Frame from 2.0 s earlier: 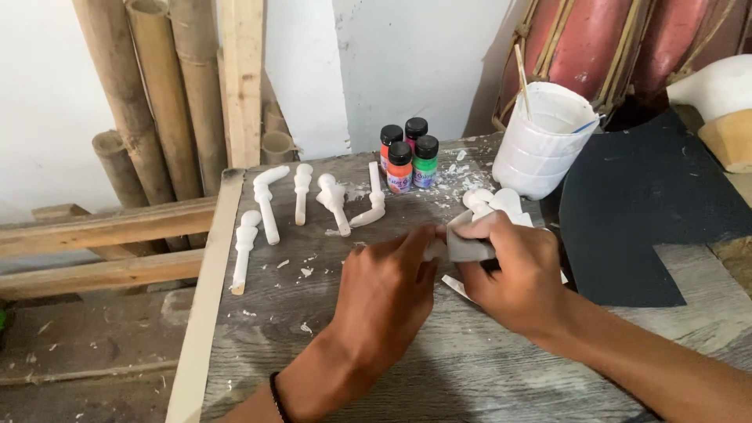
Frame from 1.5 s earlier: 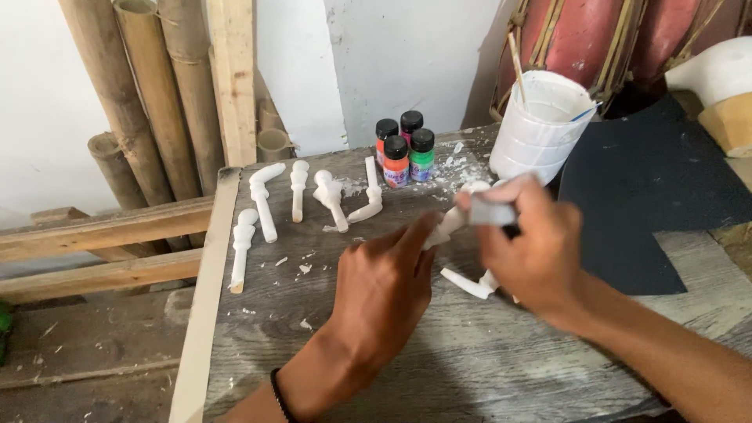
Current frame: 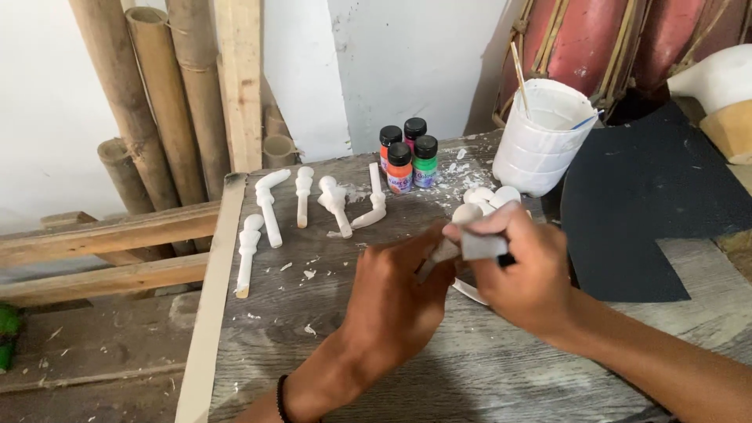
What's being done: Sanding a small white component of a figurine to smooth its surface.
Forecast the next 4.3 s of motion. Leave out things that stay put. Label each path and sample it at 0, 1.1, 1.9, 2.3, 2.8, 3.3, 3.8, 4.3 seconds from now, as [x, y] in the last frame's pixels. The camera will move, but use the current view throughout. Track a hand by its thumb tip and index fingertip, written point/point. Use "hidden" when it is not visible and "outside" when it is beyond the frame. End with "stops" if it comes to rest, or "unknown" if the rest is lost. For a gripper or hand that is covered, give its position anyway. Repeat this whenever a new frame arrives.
white figurine limb with rounded end: [444, 250] [427, 230] [426, 237] [427, 234] [433, 241] [460, 246] [450, 241] [448, 242]
small gray sandpaper piece: [482, 244] [497, 210] [494, 214] [495, 212] [495, 232] [500, 224] [484, 225] [482, 231]
left hand: [446, 261]/[448, 268] [429, 240]/[447, 234] [444, 236]/[438, 257] [437, 238]/[433, 260] [424, 242]/[432, 270] [463, 258]/[477, 256] [448, 255]/[470, 257] [451, 257]/[464, 265]
right hand: [450, 240]/[476, 236] [477, 206]/[486, 207] [478, 210]/[482, 206] [468, 210]/[482, 206] [466, 226]/[489, 227] [470, 218]/[495, 212] [475, 222]/[476, 211] [462, 227]/[474, 219]

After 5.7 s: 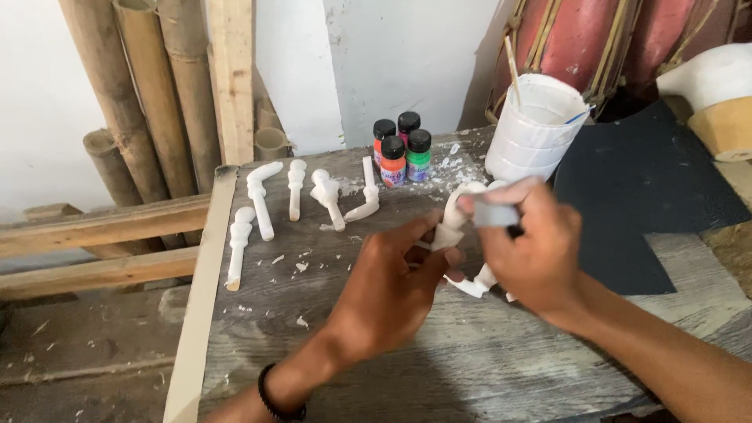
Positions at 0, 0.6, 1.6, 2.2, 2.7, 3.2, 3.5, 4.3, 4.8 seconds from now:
small gray sandpaper piece: [493, 214] [508, 200] [475, 243] [484, 225] [484, 212] [489, 220] [506, 196] [477, 239] [489, 222]
left hand: [456, 251]/[462, 242] [463, 264]/[444, 259] [437, 254]/[451, 235] [436, 252]/[449, 240] [432, 244]/[442, 226] [441, 254]/[445, 249] [451, 258]/[458, 229] [435, 258]/[449, 248] [438, 249]/[451, 229]
right hand: [482, 201]/[488, 199] [475, 194]/[498, 203] [461, 235]/[471, 233] [468, 212]/[478, 217] [464, 206]/[480, 210] [461, 211]/[485, 216] [478, 187]/[499, 198] [456, 242]/[468, 226] [457, 218]/[478, 215]

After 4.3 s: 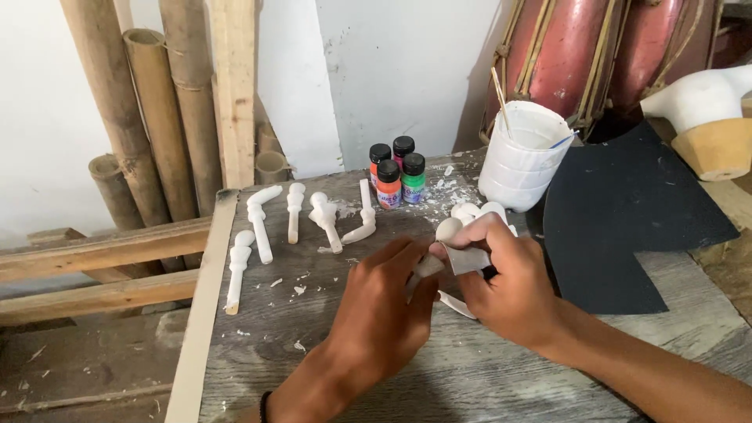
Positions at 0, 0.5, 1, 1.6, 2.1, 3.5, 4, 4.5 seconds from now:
white figurine limb with rounded end: [429, 266] [434, 258] [432, 262] [435, 262] [422, 236] [433, 257] [437, 261] [440, 263]
small gray sandpaper piece: [466, 258] [477, 242] [468, 245] [467, 246] [476, 217] [472, 240] [474, 237] [478, 242]
left hand: [426, 278]/[439, 268] [429, 269]/[441, 250] [426, 271]/[437, 251] [424, 271]/[443, 240] [422, 255]/[423, 213] [438, 267]/[454, 259] [445, 273]/[454, 264] [450, 273]/[451, 253]
right hand: [447, 262]/[457, 247] [447, 239]/[466, 235] [443, 240]/[462, 241] [452, 243]/[460, 236] [461, 223]/[454, 208] [454, 234]/[463, 232] [452, 227]/[466, 229] [468, 230]/[469, 231]

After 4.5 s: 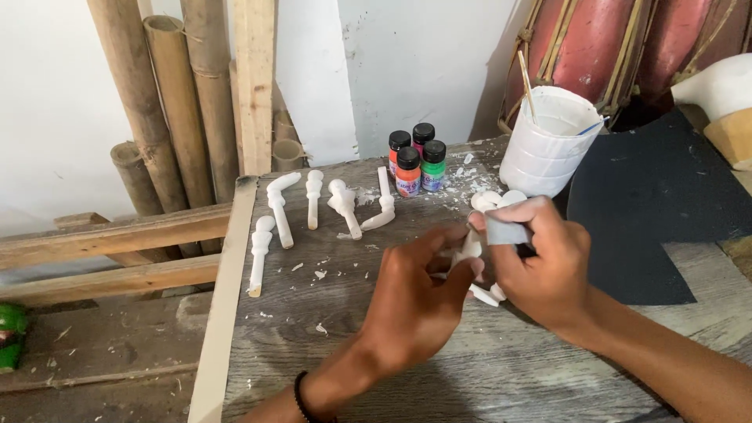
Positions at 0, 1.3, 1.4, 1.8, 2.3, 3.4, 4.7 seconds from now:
white figurine limb with rounded end: [468, 250] [446, 245] [459, 254] [455, 245] [453, 246] [452, 246] [451, 221]
small gray sandpaper piece: [505, 230] [483, 245] [497, 230] [494, 241] [501, 232] [513, 230] [506, 222]
left hand: [478, 260]/[479, 240] [461, 249]/[468, 206] [471, 264]/[481, 222] [476, 251]/[475, 205] [476, 255]/[477, 211] [468, 259]/[474, 210] [454, 226]/[458, 201]
right hand: [495, 218]/[496, 218] [476, 238]/[479, 230] [489, 217]/[490, 215] [481, 230]/[487, 225] [486, 221]/[497, 226] [503, 213]/[508, 212] [491, 217]/[498, 216]

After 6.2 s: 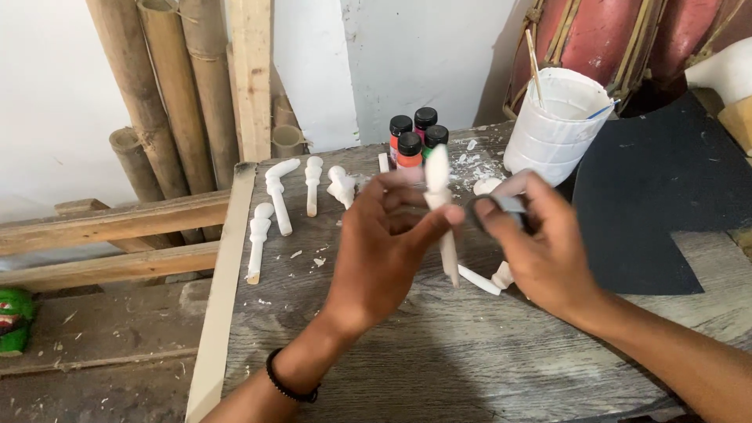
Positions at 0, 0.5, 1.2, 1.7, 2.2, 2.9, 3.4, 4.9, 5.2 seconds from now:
white figurine limb with rounded end: [441, 204] [464, 250] [465, 251] [459, 229] [464, 233] [464, 233] [456, 215] [458, 215] [473, 239]
small gray sandpaper piece: [499, 209] [504, 219] [498, 224] [510, 211] [504, 215] [507, 221] [519, 219] [552, 204] [520, 232]
left hand: [458, 215]/[428, 179] [477, 239]/[481, 240] [481, 250]/[478, 242] [461, 232]/[470, 213] [474, 232]/[478, 208] [474, 232]/[490, 216] [459, 223]/[457, 193] [447, 217]/[467, 192] [481, 250]/[492, 213]
right hand: [482, 208]/[494, 220] [481, 217]/[501, 206] [485, 217]/[491, 211] [486, 204]/[503, 200] [506, 208]/[500, 198] [480, 213]/[507, 204] [486, 210]/[517, 200] [513, 197]/[548, 187] [484, 229]/[515, 208]

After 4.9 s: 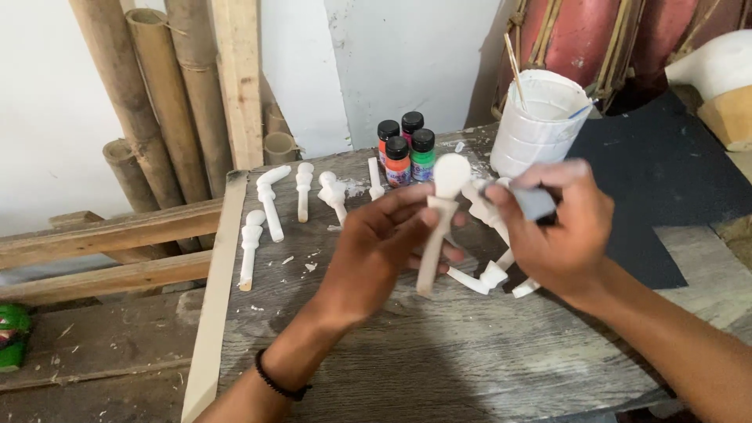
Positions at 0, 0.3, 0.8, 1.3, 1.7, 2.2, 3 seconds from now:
white figurine limb with rounded end: [441, 216] [456, 240] [451, 235] [430, 213] [435, 215] [443, 227] [432, 226]
small gray sandpaper piece: [531, 203] [502, 231] [495, 226] [505, 197] [494, 213] [495, 217] [493, 198]
left hand: [430, 219]/[449, 194] [463, 250]/[474, 214] [450, 235]/[472, 211] [432, 218]/[440, 197] [441, 228]/[437, 201] [448, 240]/[453, 214] [434, 231]/[448, 219]
right hand: [494, 198]/[527, 187] [468, 229]/[497, 208] [492, 210]/[489, 205] [476, 189]/[507, 188] [462, 211]/[485, 204] [461, 214]/[485, 208] [469, 202]/[483, 192]

